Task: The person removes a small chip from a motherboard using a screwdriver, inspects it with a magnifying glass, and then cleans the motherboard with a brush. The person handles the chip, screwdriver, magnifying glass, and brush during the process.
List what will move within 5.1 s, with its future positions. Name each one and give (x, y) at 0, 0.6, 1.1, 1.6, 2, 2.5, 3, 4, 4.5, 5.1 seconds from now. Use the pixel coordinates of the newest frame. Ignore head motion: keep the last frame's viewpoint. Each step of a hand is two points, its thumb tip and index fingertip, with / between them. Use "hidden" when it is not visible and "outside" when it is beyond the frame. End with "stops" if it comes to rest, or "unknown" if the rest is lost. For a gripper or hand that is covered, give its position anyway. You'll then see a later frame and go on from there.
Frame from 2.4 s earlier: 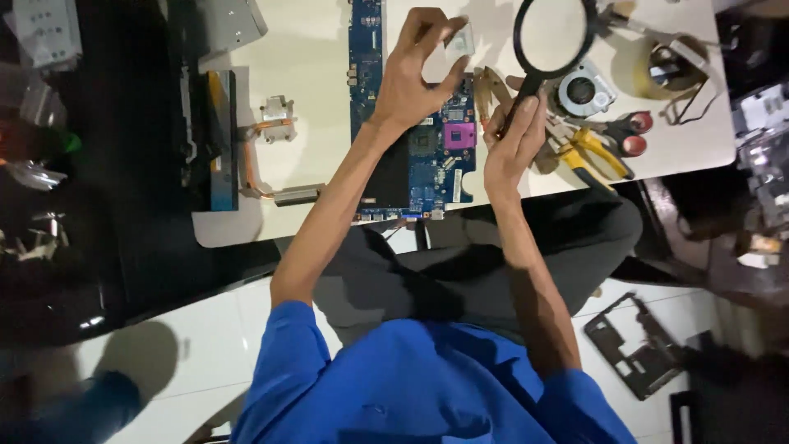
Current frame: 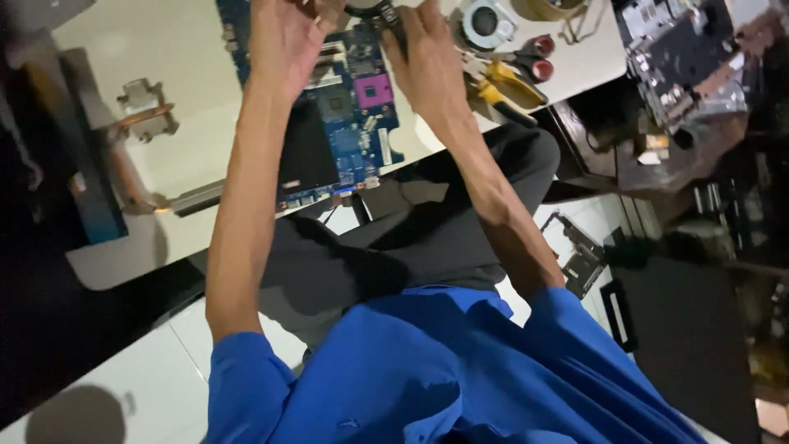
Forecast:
black magnifying glass: (377, 11) (406, 34) (404, 47) (430, 52) stops
wooden-handled brush: hidden hidden hidden (451, 82) (451, 82) (451, 82) (451, 82) hidden hidden (407, 49)
left hand: outside (363, 18)/(368, 7) (369, 34)/(375, 23) (358, 11)/outside outside unknown
right hand: (386, 35)/(396, 11) (378, 49)/(399, 8) (381, 50)/(401, 14) (529, 42)/(542, 26) (582, 70)/(598, 58) (590, 106)/(607, 89) (424, 220)/(419, 208) (400, 96)/(422, 92) (409, 56)/(422, 50) (403, 45)/(405, 34)

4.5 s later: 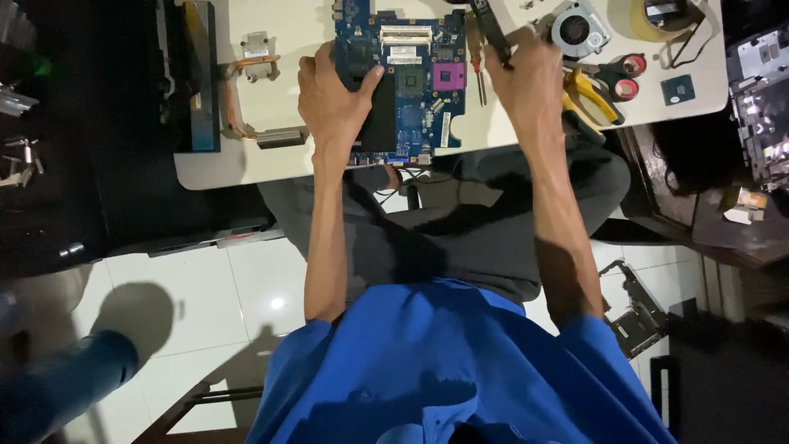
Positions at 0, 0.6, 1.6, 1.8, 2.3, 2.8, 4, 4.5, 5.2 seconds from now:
blue laptop motherboard: (399, 81) (395, 91) (386, 98) (382, 104) (373, 103) (375, 104) (385, 102) stops
wooden-handled brush: hidden (492, 41) (496, 49) (495, 52) (507, 61) (502, 61) (514, 123) (512, 141) (508, 171)
left hand: (379, 70)/(334, 45) (377, 78)/(329, 54) (337, 106)/(312, 75) (335, 116)/(304, 90) (327, 114)/(303, 89) (330, 114)/(310, 89) (339, 107)/(325, 78) (344, 105)/(330, 79) (348, 105)/(331, 77)
right hand: (493, 49)/(507, 45) (488, 36)/(493, 26) (476, 81)/(484, 60) (483, 82)/(484, 63) (477, 92)/(486, 105) (500, 64)/(511, 62) (468, 118)/(477, 108) (483, 128)/(489, 121) (476, 153)/(477, 146)

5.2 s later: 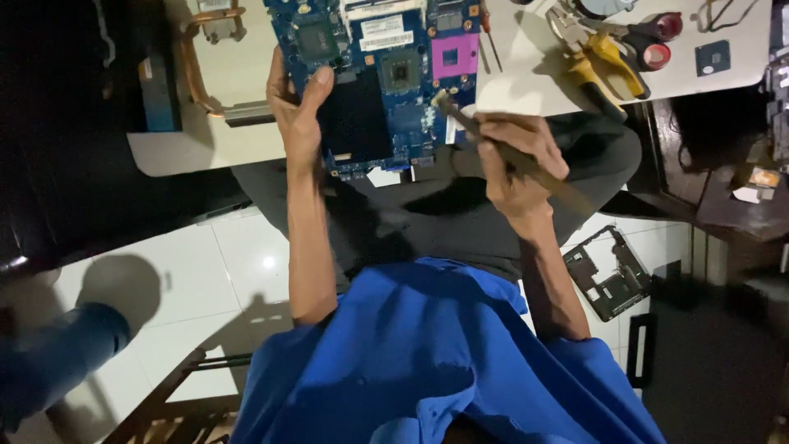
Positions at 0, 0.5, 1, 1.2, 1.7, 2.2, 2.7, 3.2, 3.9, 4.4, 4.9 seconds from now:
blue laptop motherboard: (377, 72) (373, 69) (371, 64) (364, 55) (367, 45) (386, 17) (412, 36) outside outside outside hidden
wooden-handled brush: (515, 155) (527, 119) (543, 72) (607, 30) (496, 15) (554, 34) (543, 77) outside outside outside (446, 11)
copper heat pipe heatsink: (202, 69) (202, 69) (202, 69) (202, 69) (202, 69) (202, 69) (202, 69) (202, 69) (202, 69) (202, 69) (217, 74)
left hand: (326, 74)/(303, 36) (321, 75)/(298, 32) (316, 76)/(282, 40) (305, 66)/(274, 34) (320, 47)/(286, 20) (327, 12)/outside (336, 2)/outside (287, 82)/(363, 44) (323, 214)/(379, 191) (346, 222)/(375, 188) (195, 70)/(190, 36)
right hand: (481, 137)/(482, 129) (485, 102)/(492, 89) (506, 51)/(516, 36) (578, 22)/(562, 13) (505, 43)/(507, 25) (524, 50)/(516, 84) (492, 75)/(513, 104) outside/(488, 3) outside outside outside

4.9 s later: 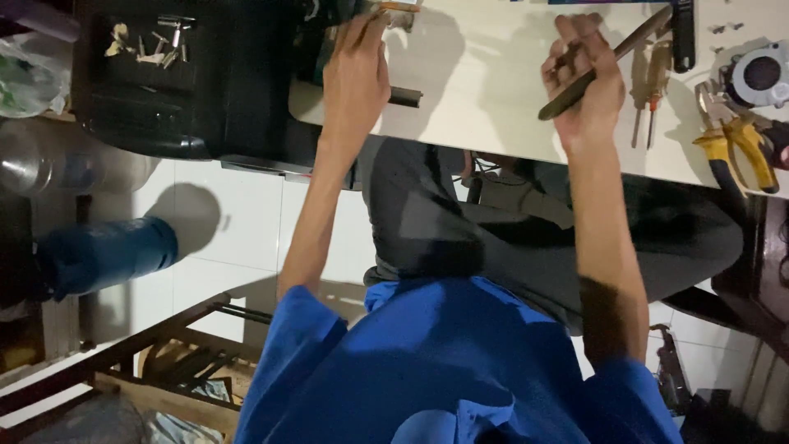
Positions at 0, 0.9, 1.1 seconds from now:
wooden-handled brush: (605, 63) (580, 83) (606, 86)
copper heat pipe heatsink: (385, 59) (456, 83) (487, 86)
left hand: (373, 51)/(387, 23) (445, 27)/outside (485, 32)/(480, 8)
right hand: (593, 37)/(577, 25) (547, 87)/(534, 71) (554, 97)/(551, 118)

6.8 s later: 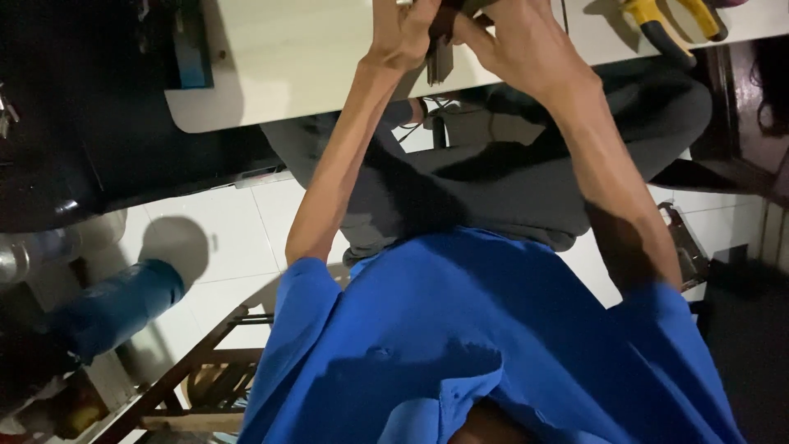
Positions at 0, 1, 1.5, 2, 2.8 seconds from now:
wooden-handled brush: (454, 12) (457, 28) (463, 9) (481, 14) (481, 43)
right hand: (451, 16)/outside (454, 35)/(463, 41) (466, 21)/(471, 18) (455, 40)/(463, 26) (453, 54)/(461, 48)

